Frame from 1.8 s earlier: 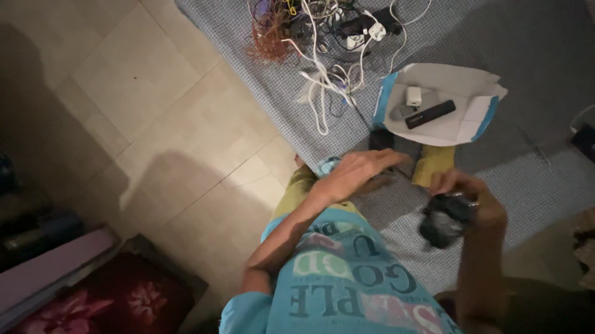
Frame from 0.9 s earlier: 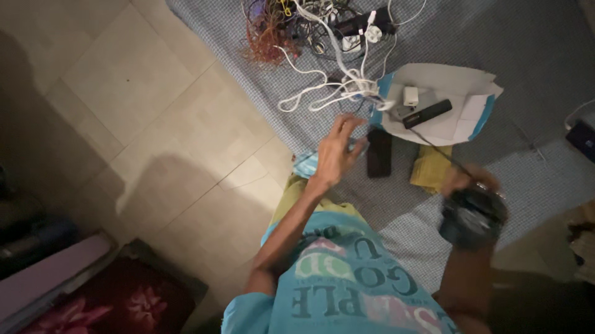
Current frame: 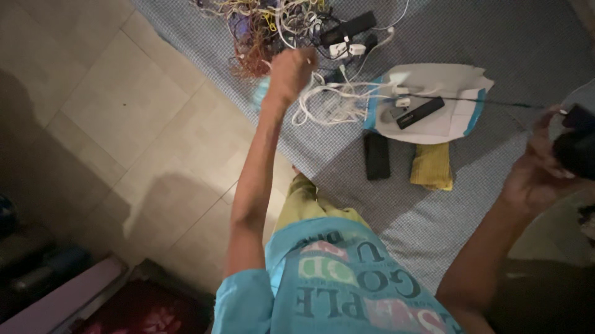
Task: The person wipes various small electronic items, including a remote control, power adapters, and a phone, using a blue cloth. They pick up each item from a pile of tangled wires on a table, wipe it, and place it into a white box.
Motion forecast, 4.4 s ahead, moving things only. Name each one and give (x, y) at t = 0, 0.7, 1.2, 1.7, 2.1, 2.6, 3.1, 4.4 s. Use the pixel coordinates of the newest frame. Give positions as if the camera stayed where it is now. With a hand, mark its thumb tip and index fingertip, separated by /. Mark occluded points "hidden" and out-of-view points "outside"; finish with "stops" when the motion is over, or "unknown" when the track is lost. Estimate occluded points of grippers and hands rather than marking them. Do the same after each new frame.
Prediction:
blue patterned cloth: (261, 91) (303, 106) (253, 77) (318, 149) (333, 150) (356, 151) (324, 136) (227, 137)
black power adapter with cord: (576, 151) (594, 190) (516, 122) (536, 97) (502, 115) (455, 142) (473, 101) (456, 75)
long white cable: (333, 100) (346, 96) (325, 78) (311, 95) stops
left hand: (317, 68)/(321, 63) (353, 80)/(360, 70) (303, 35)/(312, 4) (370, 123)/(360, 89) (411, 148)/(421, 126) (387, 131)/(399, 101) (393, 115)/(384, 96) (243, 79)/(203, 54)
right hand: (583, 183)/(564, 140) (589, 195)/outside (520, 139)/(538, 127) (558, 134)/(561, 115) (522, 121)/(536, 102) (473, 143)/(455, 113) (481, 99)/(464, 88) (470, 99)/(448, 65)

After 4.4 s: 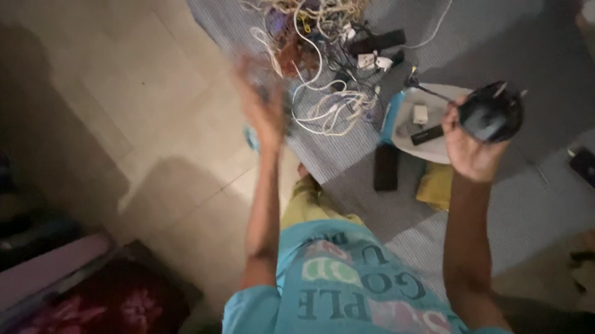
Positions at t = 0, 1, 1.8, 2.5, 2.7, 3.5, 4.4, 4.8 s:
blue patterned cloth: (251, 137) (342, 164) (327, 195) (347, 158) (383, 129) (357, 135) (352, 146) (348, 144)
black power adapter with cord: (491, 112) (469, 138) (450, 118) stops
small rounded white plug adapter: (383, 63) (383, 63) (383, 63) (393, 82) (390, 90) (374, 131) (366, 133) (368, 137)
left hand: (276, 83)/(242, 53) (397, 157)/(407, 145) (362, 176)/(365, 165) (335, 142)/(329, 139) (385, 127)/(376, 111) (356, 140)/(361, 123) (351, 153)/(354, 135) (353, 151)/(350, 147)
right hand: (500, 138)/(483, 101) (455, 147)/(480, 139) (418, 111)/(419, 100) (398, 80)/(389, 71) (397, 127)/(377, 119) (376, 138)/(368, 129) (372, 132)/(364, 121) (364, 146)/(371, 125)

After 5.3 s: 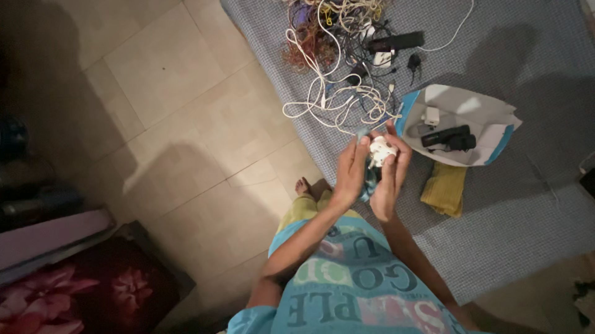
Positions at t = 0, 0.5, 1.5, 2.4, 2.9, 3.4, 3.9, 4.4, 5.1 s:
blue patterned cloth: (368, 176) (335, 181) (342, 166) (418, 100) (401, 104) (399, 133) (372, 142) (356, 131) (373, 146)
small rounded white plug adapter: (381, 151) (388, 159) (436, 138) stops
square white plug adapter: (382, 58) (382, 58) (381, 66) (398, 98) (412, 124) (413, 107) (382, 116) (381, 137) (399, 142)
left hand: (362, 141)/(374, 143) (371, 141)/(373, 158) (352, 173)/(358, 161) (400, 120)/(413, 84) (403, 110)/(403, 92) (390, 144)/(388, 115) (366, 150)/(369, 128) (354, 146)/(355, 115) (375, 152)/(377, 141)
right hand: (389, 158)/(384, 138) (407, 160)/(396, 146) (385, 78)/(383, 74) (408, 113)/(419, 98) (422, 126)/(414, 116) (432, 119)/(415, 102) (404, 126)/(385, 110) (409, 127)/(387, 119) (426, 142)/(411, 124)

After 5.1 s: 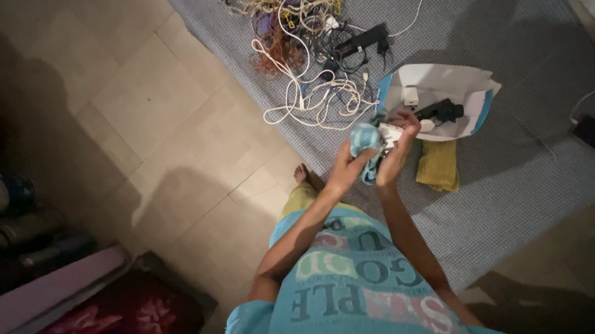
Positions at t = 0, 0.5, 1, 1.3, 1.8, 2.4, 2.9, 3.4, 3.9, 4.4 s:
blue patterned cloth: (366, 144) (367, 148) (394, 144) (390, 132) (378, 134) (327, 146) (316, 131) (317, 133) (359, 24) (392, 89)
square white plug adapter: (390, 136) (395, 142) (416, 138) (429, 127) (432, 117) (446, 77) stops
black remote control: (362, 41) (362, 41) (362, 41) (362, 41) (362, 41) (371, 37) (358, 33) (358, 21) (366, 100) (388, 82)
left hand: (369, 149)/(369, 138) (376, 140)/(381, 138) (391, 148)/(388, 131) (395, 142)/(396, 134) (382, 123)/(384, 123) (329, 140)/(330, 151) (317, 128)/(317, 139) (303, 120)/(319, 121) (360, 58)/(371, 27) (385, 100)/(394, 77)
right hand: (415, 132)/(399, 116) (423, 138)/(401, 121) (426, 143)/(411, 136) (430, 143)/(425, 130) (440, 125)/(437, 125) (379, 56)/(376, 45) (366, 52)/(359, 35) (372, 43)/(371, 26) (390, 102)/(373, 103) (425, 107)/(399, 92)

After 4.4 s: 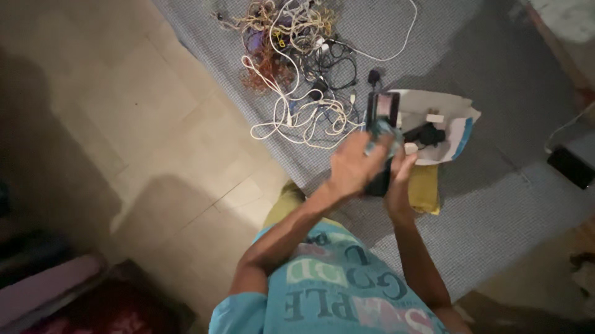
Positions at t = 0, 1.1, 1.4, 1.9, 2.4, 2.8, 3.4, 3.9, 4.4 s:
blue patterned cloth: (384, 137) (370, 143) (367, 143) (325, 104) (349, 127) (360, 158) (343, 117) (373, 164) (344, 134)
black remote control: (381, 139) (355, 135) (345, 132) (354, 131) (349, 133) (359, 123) (349, 161) (363, 131) (357, 171)
left hand: (377, 147)/(387, 127) (366, 156)/(375, 135) (360, 145)/(371, 126) (331, 125)/(337, 105) (346, 143)/(344, 122) (358, 165)/(365, 143) (336, 124)/(327, 113) (364, 156)/(357, 139) (342, 148)/(328, 132)
right hand: (416, 156)/(391, 134) (361, 154)/(399, 129) (357, 151)/(389, 126) (354, 162)/(391, 123) (360, 150)/(362, 133) (377, 144)/(369, 124) (363, 163)/(359, 149) (365, 167)/(366, 158) (358, 181)/(361, 158)

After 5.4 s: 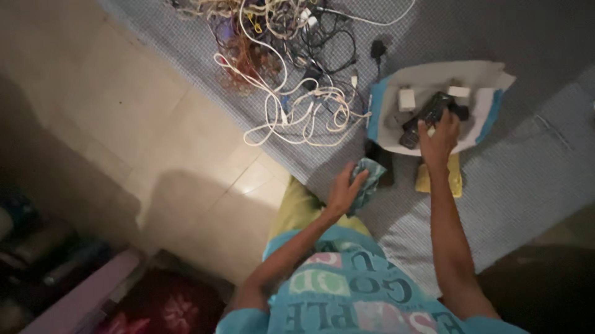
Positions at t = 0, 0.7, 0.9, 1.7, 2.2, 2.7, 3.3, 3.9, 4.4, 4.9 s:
blue patterned cloth: (366, 180) (321, 152) (328, 99) (357, 157) (376, 154) (343, 150) (350, 162) (374, 148) (349, 144) (327, 154)
black remote control: (426, 119) (427, 104) stops
black plug with short cord: (378, 49) (359, 42) (312, 64) (354, 150) (395, 235) (353, 245) (357, 203) hidden hidden hidden
left hand: (366, 172)/(356, 164) (323, 148)/(312, 133) (326, 109)/(311, 80) (351, 165)/(351, 141) (369, 163)/(369, 138) (342, 138)/(343, 121) (359, 178)/(344, 152) (375, 161)/(372, 133) (347, 134)/(339, 125) (324, 138)/(322, 136)
right hand: (421, 123)/(446, 109) (368, 53)/(374, 37) (340, 100)/(339, 71) (381, 129)/(362, 118) (396, 148)/(373, 115) (370, 177)/(367, 130) (361, 149)/(373, 122) (402, 163)/(389, 119) (444, 122)/(444, 97) (353, 32)/(353, 18)

